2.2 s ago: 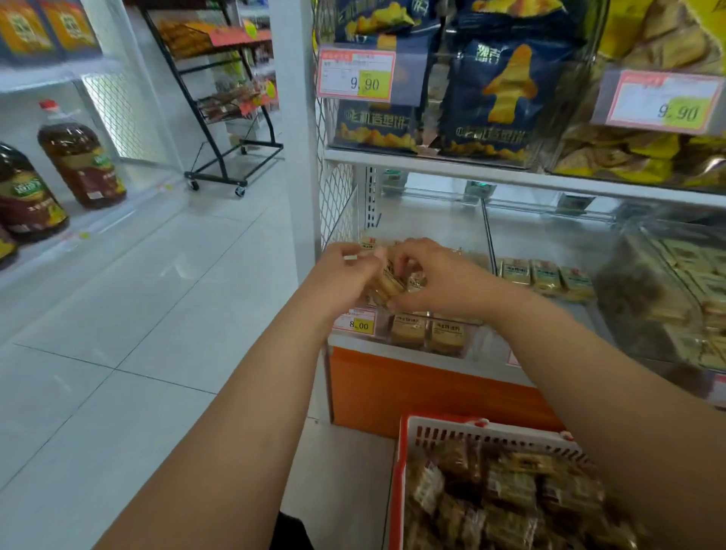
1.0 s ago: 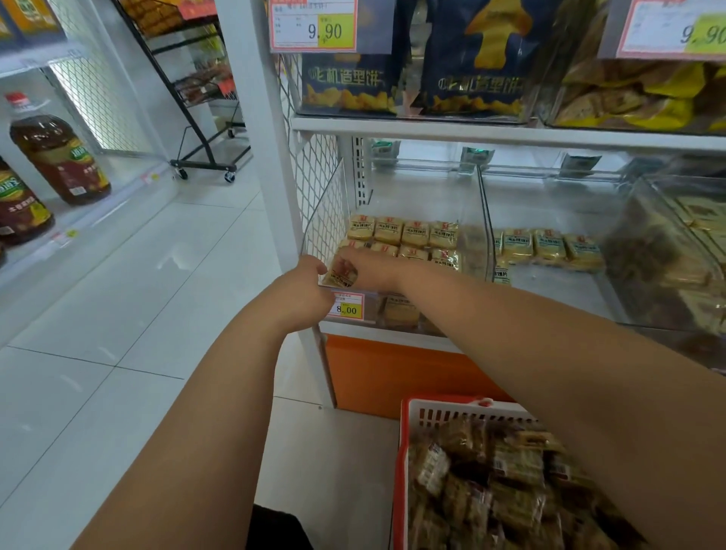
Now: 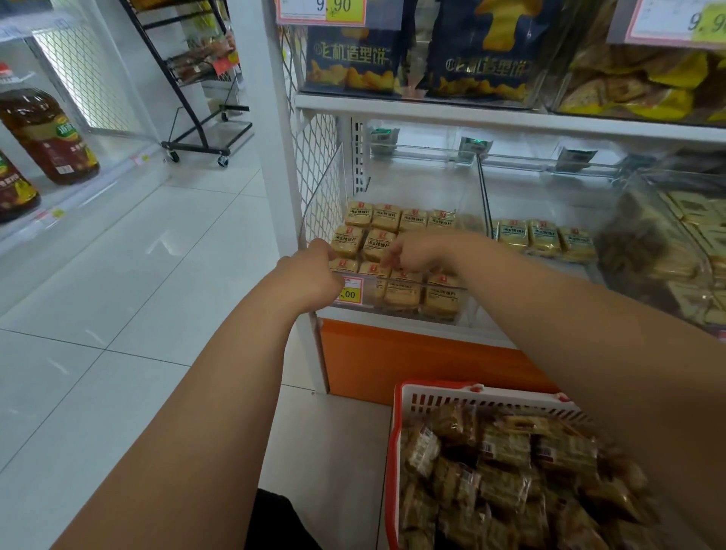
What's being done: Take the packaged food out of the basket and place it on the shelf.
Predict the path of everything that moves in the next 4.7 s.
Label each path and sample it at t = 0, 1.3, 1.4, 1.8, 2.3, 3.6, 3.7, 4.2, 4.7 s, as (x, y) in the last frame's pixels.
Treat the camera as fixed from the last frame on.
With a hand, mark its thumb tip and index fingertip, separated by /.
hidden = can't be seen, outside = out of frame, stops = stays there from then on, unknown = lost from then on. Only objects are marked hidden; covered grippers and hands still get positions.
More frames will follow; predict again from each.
small wrapped cracker pack: hidden hidden hidden hidden hidden (592, 352) (591, 308) (523, 257) (448, 232)
left hand: (333, 274)/(332, 250) (460, 268)/(428, 284) (462, 268)/(426, 282) (457, 296)/(439, 290) (523, 538)/(529, 530) (593, 310)/(561, 285) (575, 268)/(556, 256) (495, 275)/(478, 234) (422, 206)/(429, 217)
right hand: (414, 261)/(381, 267) (576, 373)/(557, 354) (579, 388)/(563, 373) (588, 497)/(575, 491) outside (582, 383)/(579, 285) (579, 342)/(582, 259) (520, 279)/(520, 241) (440, 260)/(450, 213)

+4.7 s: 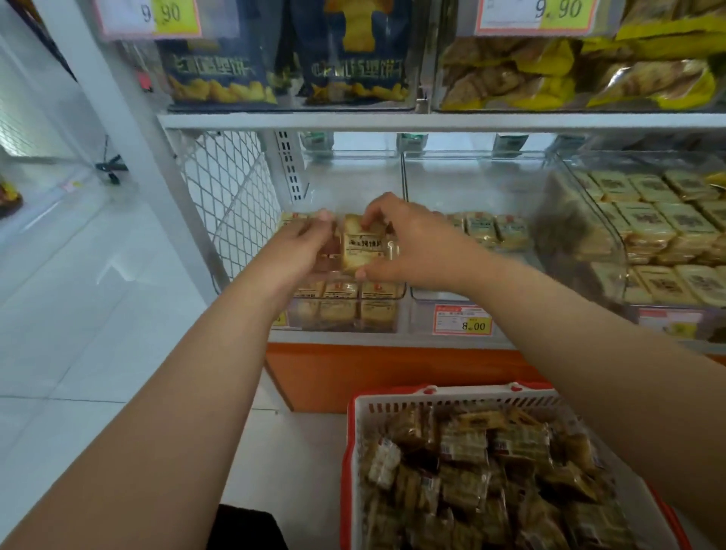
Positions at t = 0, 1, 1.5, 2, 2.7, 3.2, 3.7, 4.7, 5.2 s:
small wrapped cracker pack: (363, 244) (385, 212) stops
small wrapped cracker pack: hidden hidden hidden hidden (504, 463) (444, 327) (324, 205) (351, 214) (349, 217)
left hand: (335, 219)/(347, 228) (391, 222)/(374, 216) (364, 267)/(371, 251) (458, 524)/(461, 506) (495, 480)/(491, 431) (443, 344)/(434, 301) (330, 215)/(325, 207) (363, 243)/(349, 201) (412, 366)/(421, 359)
right hand: (357, 274)/(364, 223) (402, 272)/(417, 249) (484, 343)/(486, 328) (524, 537)/(541, 492) (545, 466)/(524, 413) (471, 305)/(479, 293) (381, 271)/(391, 226) (385, 278)/(392, 231) (481, 399)/(477, 387)

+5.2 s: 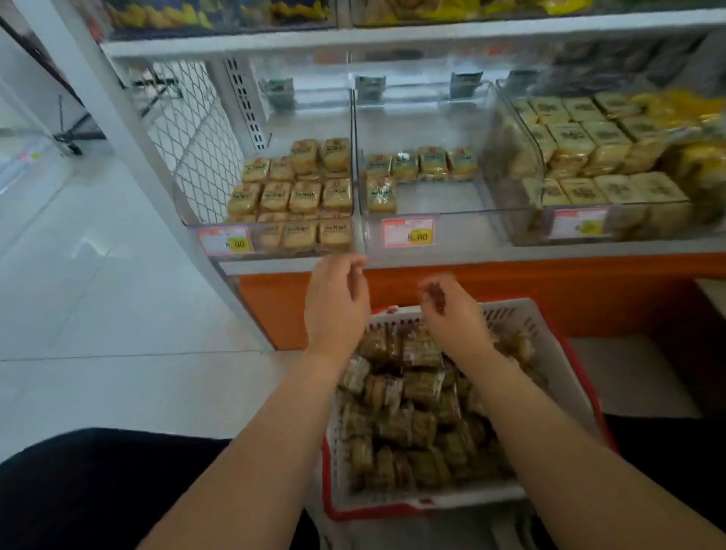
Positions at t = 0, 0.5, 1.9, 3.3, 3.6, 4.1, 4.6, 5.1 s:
small wrapped cracker pack: hidden hidden (397, 334) (269, 146) (281, 153) stops
left hand: (358, 267)/(366, 261) (394, 418)/(396, 411) (397, 346)/(396, 332) (278, 157)/(267, 139) (290, 169)/(282, 143) (295, 177)/(272, 139) (283, 167)/(290, 157) (387, 389)/(393, 390)
right hand: (422, 295)/(419, 287) (411, 429)/(427, 420) (414, 334)/(411, 323) (334, 193)/(336, 185) (335, 194)/(336, 185) (336, 193)/(335, 181) (382, 237)/(377, 222) (443, 398)/(455, 390)

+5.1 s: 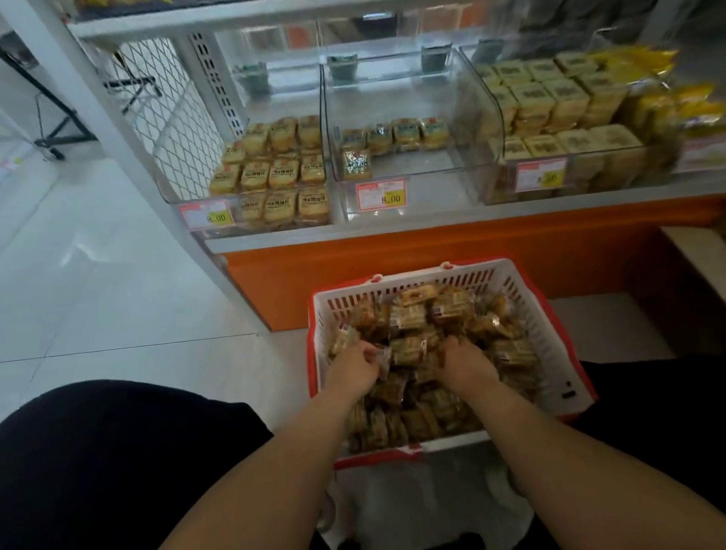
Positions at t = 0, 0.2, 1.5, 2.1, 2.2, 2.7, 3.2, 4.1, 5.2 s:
small wrapped cracker pack: hidden hidden (360, 233) (223, 115) (214, 110) hidden hidden hidden (226, 139)
left hand: (376, 353)/(381, 354) (379, 353)/(381, 350) (351, 242)/(338, 228) (208, 130)/(210, 106) (202, 108)/(212, 100) (229, 136)/(211, 114) (241, 155)/(235, 125) (261, 154)/(248, 126) (339, 186)/(344, 171)
right hand: (430, 359)/(442, 352) (413, 361)/(429, 347) (364, 254)/(378, 233) (308, 107)/(309, 90) (306, 117)/(307, 94) (315, 151)/(308, 131) (318, 150)/(309, 132) (320, 150)/(310, 137) (403, 220)/(401, 207)

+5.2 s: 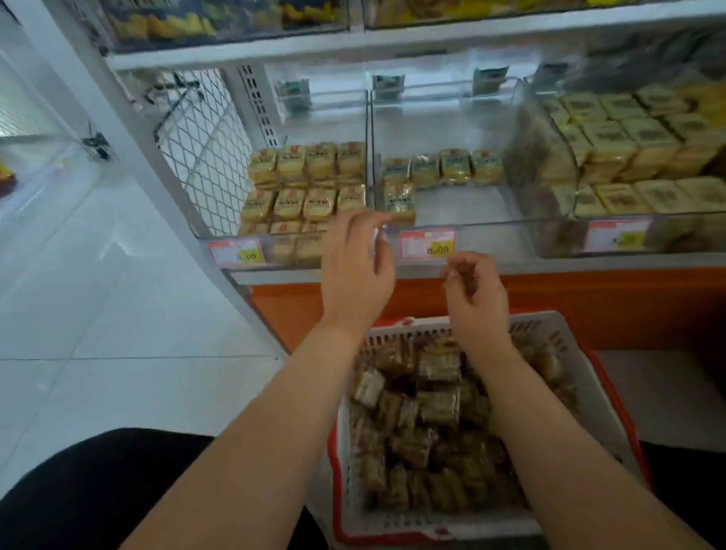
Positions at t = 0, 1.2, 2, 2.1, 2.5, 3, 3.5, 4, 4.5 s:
small wrapped cracker pack: hidden (452, 383) (399, 277) (376, 246) (309, 160) (347, 183) stops
left hand: (379, 233)/(386, 217) (448, 408)/(454, 390) (382, 303)/(403, 219) (371, 283)/(382, 197) (321, 177)/(303, 160) (348, 181)/(347, 182) (354, 179)/(341, 169) (379, 271)/(380, 256) (431, 381)/(434, 376)
right hand: (447, 273)/(446, 259) (468, 360)/(457, 375) (398, 270)/(390, 252) (379, 233)/(383, 215) (364, 184)/(375, 165) (364, 198)/(371, 171) (406, 212)/(401, 194) (484, 339)/(482, 330) (491, 431)/(499, 402)

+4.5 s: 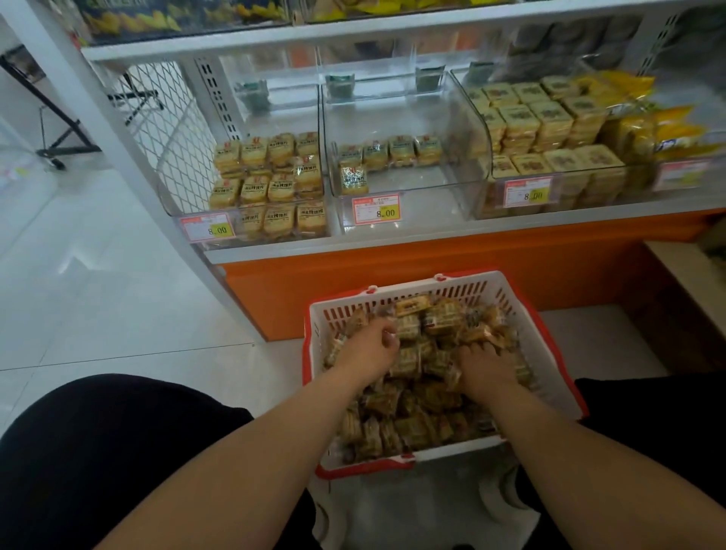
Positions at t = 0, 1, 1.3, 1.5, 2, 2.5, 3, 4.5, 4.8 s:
small wrapped cracker pack: hidden (387, 272) (379, 255) (358, 252) (272, 143) (273, 170) stops
left hand: (393, 335)/(397, 331) (365, 272)/(346, 243) (368, 271)/(338, 214) (367, 283)/(372, 193) (293, 173)/(264, 111) (285, 190)/(272, 158) (286, 188)/(284, 159) (377, 322)/(379, 308) (372, 309)/(371, 277)
right hand: (451, 378)/(457, 355) (401, 278)/(393, 283) (397, 255)/(388, 260) (371, 226)/(366, 233) (315, 112)/(320, 110) (335, 170)/(336, 169) (336, 175)/(337, 176) (451, 327)/(453, 298) (409, 296)/(411, 299)

